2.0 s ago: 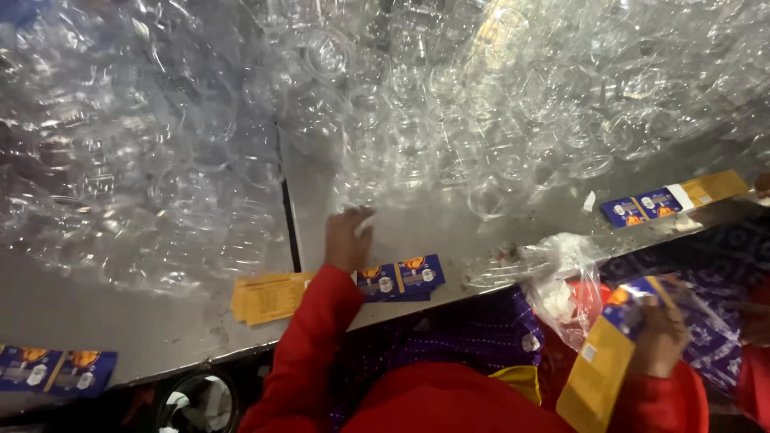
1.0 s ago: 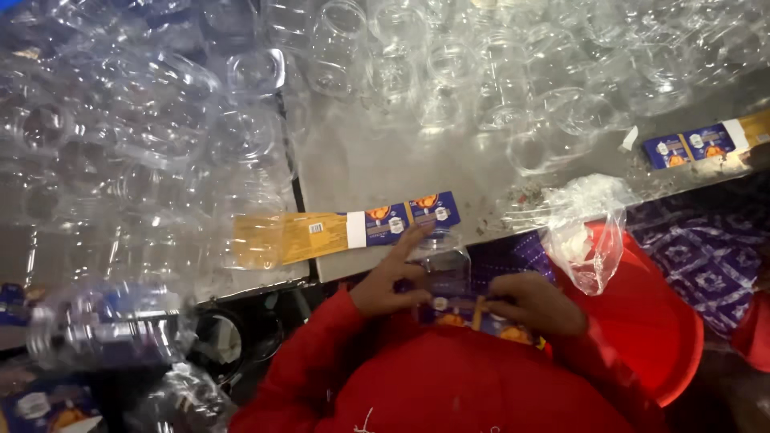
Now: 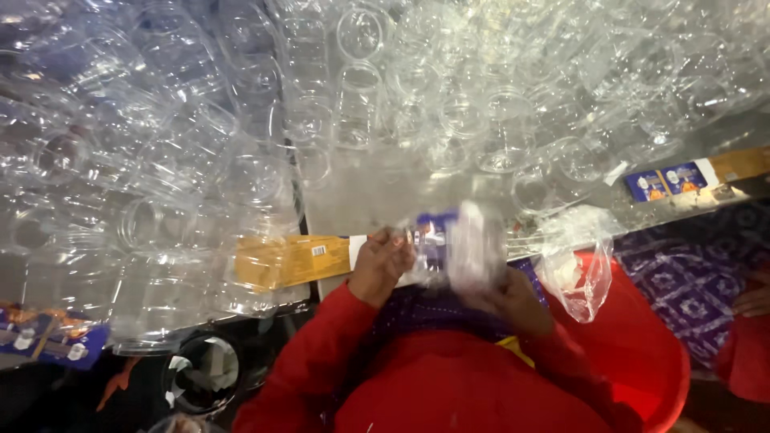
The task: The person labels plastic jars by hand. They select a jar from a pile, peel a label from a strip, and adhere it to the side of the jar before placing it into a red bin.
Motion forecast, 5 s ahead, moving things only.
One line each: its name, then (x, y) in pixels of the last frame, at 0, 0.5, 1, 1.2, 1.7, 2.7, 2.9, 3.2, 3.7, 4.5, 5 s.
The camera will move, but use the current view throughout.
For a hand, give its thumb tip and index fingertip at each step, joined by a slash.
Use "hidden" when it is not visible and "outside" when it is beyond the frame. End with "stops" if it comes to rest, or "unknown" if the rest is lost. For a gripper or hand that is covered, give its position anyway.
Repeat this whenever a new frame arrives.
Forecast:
clear plastic jar: (455, 250) (451, 260) (466, 283) (499, 295) hidden hidden hidden hidden hidden hidden hidden
purple and yellow label: (463, 249) (455, 264) (468, 288) (501, 299) hidden hidden hidden hidden hidden hidden hidden
purple and yellow label: (346, 253) (346, 253) (346, 253) (346, 253) (365, 243) (500, 321) (497, 325) (500, 306) (448, 291) (469, 367) (423, 338)
left hand: (403, 240)/(406, 229) (428, 266)/(417, 261) (461, 299)/(460, 279) (460, 273)/(456, 254) (416, 241)/(412, 244) (505, 300)/(505, 286) (495, 294)/(503, 279) (478, 288)/(479, 273) (362, 231)/(357, 214) (462, 324)/(477, 311) (407, 317)/(408, 301)
right hand: (470, 289)/(468, 266) (485, 287)/(478, 273) (473, 301)/(480, 251) (497, 306)/(504, 256) (517, 298)/(520, 266) (528, 278)/(526, 267) (513, 288)/(514, 273) (559, 266)/(550, 263) (500, 307)/(491, 301) (487, 308)/(486, 302) (565, 302)/(556, 296)

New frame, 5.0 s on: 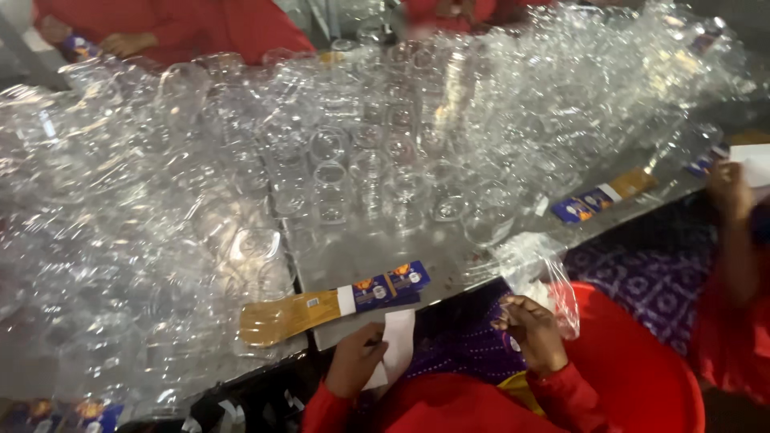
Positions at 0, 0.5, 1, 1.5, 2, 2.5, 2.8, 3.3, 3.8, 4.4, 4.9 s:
purple and yellow label: (395, 346) (412, 347) (397, 344) (402, 336) (399, 336) (399, 337) (403, 336) (402, 337) (428, 321) (423, 325) (418, 334)
left hand: (385, 345)/(384, 332) (398, 347)/(396, 338) (383, 350)/(384, 338) (386, 335)/(388, 326) (380, 341)/(382, 333) (383, 341)/(385, 332) (386, 340)/(388, 331) (399, 322)/(401, 315) (499, 236)/(501, 230) (427, 309)/(430, 303) (399, 337)/(401, 327)
right hand: (513, 307)/(504, 303) (502, 329)/(492, 327) (542, 285)/(538, 280) (533, 279)/(544, 266) (534, 280)/(537, 269) (519, 290)/(522, 280) (480, 307)/(503, 276) (462, 317)/(480, 282) (472, 323)/(478, 282) (462, 321)/(478, 280) (458, 321)/(471, 279)

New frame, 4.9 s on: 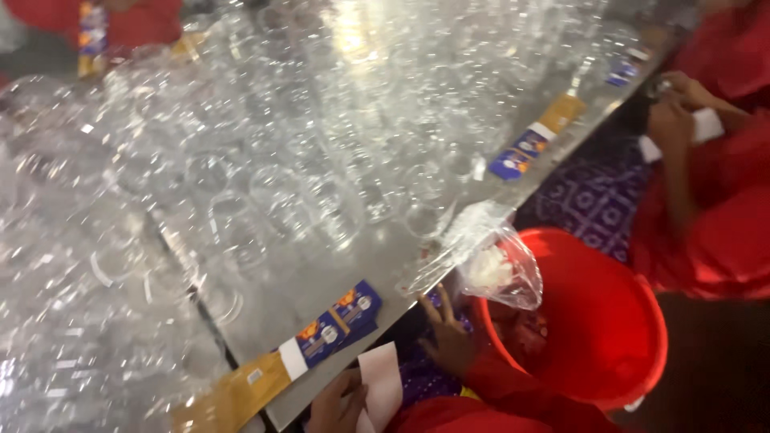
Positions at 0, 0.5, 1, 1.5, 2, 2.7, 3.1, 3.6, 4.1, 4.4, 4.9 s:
purple and yellow label: (380, 385) (351, 379) (317, 386) (369, 371) (429, 334) (469, 298) (444, 340) (386, 404) (377, 380) (354, 331) (348, 367)
clear plastic jar: hidden hidden hidden (257, 281) (273, 260) (299, 357) (346, 402) (355, 402) (364, 384) (339, 343) (335, 367)
left hand: (361, 390)/(362, 376) (335, 387)/(334, 374) (302, 395)/(301, 387) (328, 377)/(331, 369) (314, 276)/(257, 251) (306, 347)/(264, 314) (375, 415)/(333, 354) (343, 419)/(332, 418) (339, 389)/(323, 356) (295, 370)/(294, 353) (326, 384)/(316, 365)
right hand: (421, 343)/(423, 295) (440, 223)/(451, 192) (312, 292)/(309, 243) (353, 371)/(340, 364) (445, 277)/(438, 279) (467, 258)/(464, 258) (444, 328)/(438, 326) (406, 369)/(410, 361) (388, 396)/(365, 344) (387, 353)/(374, 337) (378, 357)/(371, 349)

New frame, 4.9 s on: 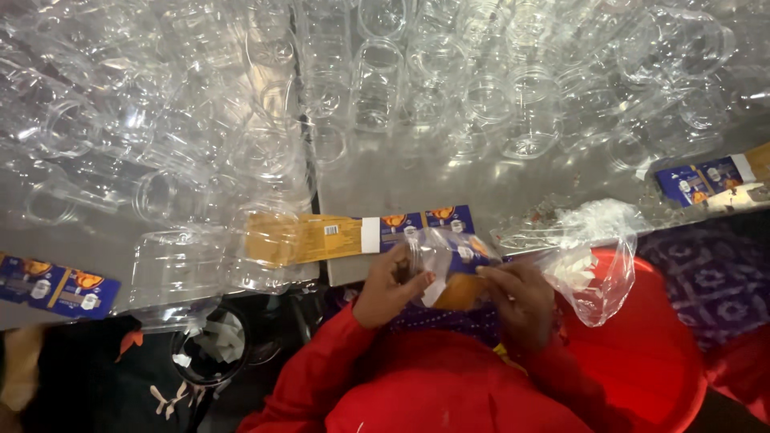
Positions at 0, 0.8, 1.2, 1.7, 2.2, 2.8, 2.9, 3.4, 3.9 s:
purple and yellow label: (455, 274) (665, 317) hidden hidden hidden hidden hidden hidden hidden
clear plastic jar: (452, 268) (659, 316) hidden hidden hidden hidden hidden hidden hidden
purple and yellow label: (363, 236) (363, 236) (356, 236) (356, 233) (513, 288) (497, 296) (496, 295) (494, 283) (412, 251)
left hand: (428, 276)/(425, 255) (429, 249)/(427, 226) (421, 247)/(422, 231) (418, 220)/(413, 221) (508, 281)/(502, 274) (485, 280)/(492, 265) (480, 276)/(485, 261) (473, 270)/(477, 255) (388, 202)/(383, 199)
right hand: (487, 283)/(485, 272) (521, 297)/(524, 279) (506, 299)/(509, 273) (495, 308)/(494, 279) (534, 266)/(537, 245) (506, 258)/(504, 250) (521, 248)/(518, 246) (520, 246)/(509, 246) (474, 295)/(469, 289)

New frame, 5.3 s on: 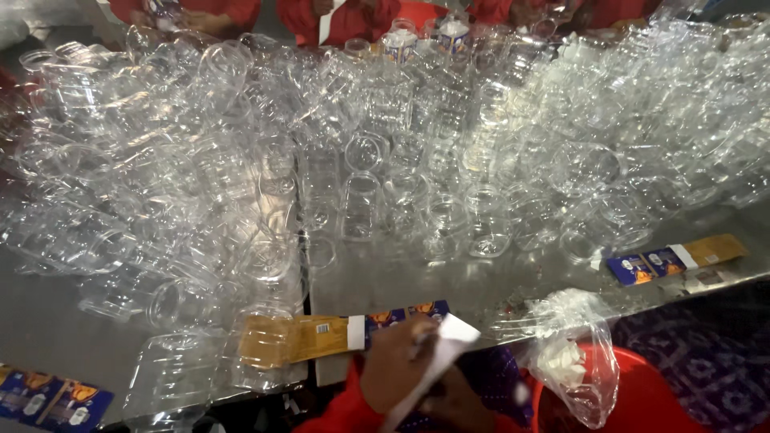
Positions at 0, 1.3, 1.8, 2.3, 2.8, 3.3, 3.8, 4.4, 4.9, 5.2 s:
purple and yellow label: (433, 367) (444, 393) (422, 366) (502, 402) (538, 357) (574, 341) (453, 421) (415, 418) (418, 368) (401, 356)
clear plastic jar: (265, 351) (265, 351) (265, 351) (265, 351) (248, 341) (380, 382) (409, 398) (412, 403) (423, 378) (391, 320)
left hand: (425, 335)/(424, 325) (439, 373)/(453, 354) (412, 367)/(418, 345) (474, 403)/(497, 376) (286, 329)/(249, 298) (385, 379)/(349, 324) (400, 421)/(397, 395) (385, 416)/(375, 399) (382, 358)/(386, 344) (375, 350)/(360, 346)
right hand: (423, 399)/(410, 362) (464, 360)/(465, 351) (574, 328)/(574, 323) (491, 362)/(485, 362) (564, 327)/(562, 316) (593, 321)/(592, 320) (475, 408)/(478, 413) (432, 387)/(432, 381) (428, 392)/(426, 357) (447, 390)/(439, 371)

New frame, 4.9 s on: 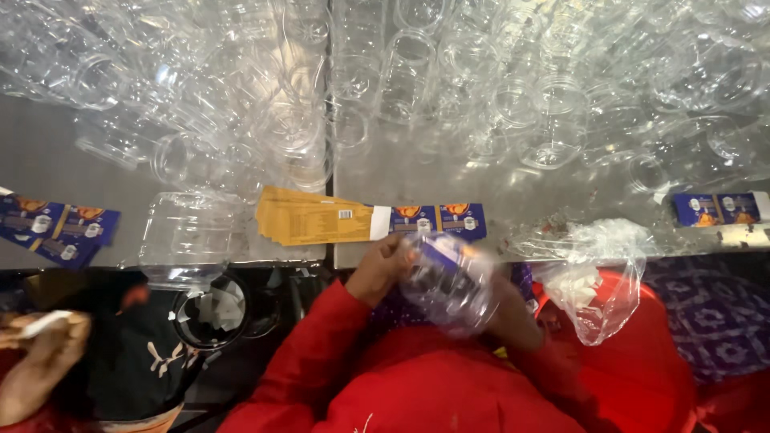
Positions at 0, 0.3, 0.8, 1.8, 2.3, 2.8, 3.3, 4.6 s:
purple and yellow label: (450, 274) (435, 260) (466, 290) hidden hidden hidden hidden hidden
clear plastic jar: (450, 283) (429, 221) (464, 286) hidden hidden hidden hidden hidden
purple and yellow label: (374, 221) (374, 221) (374, 221) (377, 224) (478, 259) (495, 302) (482, 297) (459, 318)
left hand: (412, 257)/(417, 242) (409, 250)/(394, 242) (446, 283)/(435, 277) (442, 244)/(436, 242) (507, 260)/(510, 259) (506, 295)/(504, 278) (484, 287)/(490, 267) (424, 265)/(431, 265)
right hand: (456, 300)/(461, 265) (476, 301)/(471, 280) (495, 275)/(503, 272) (504, 318)/(506, 290) (523, 299)/(540, 260) (533, 280)/(537, 263) (541, 271)/(537, 267) (530, 290)/(519, 293)

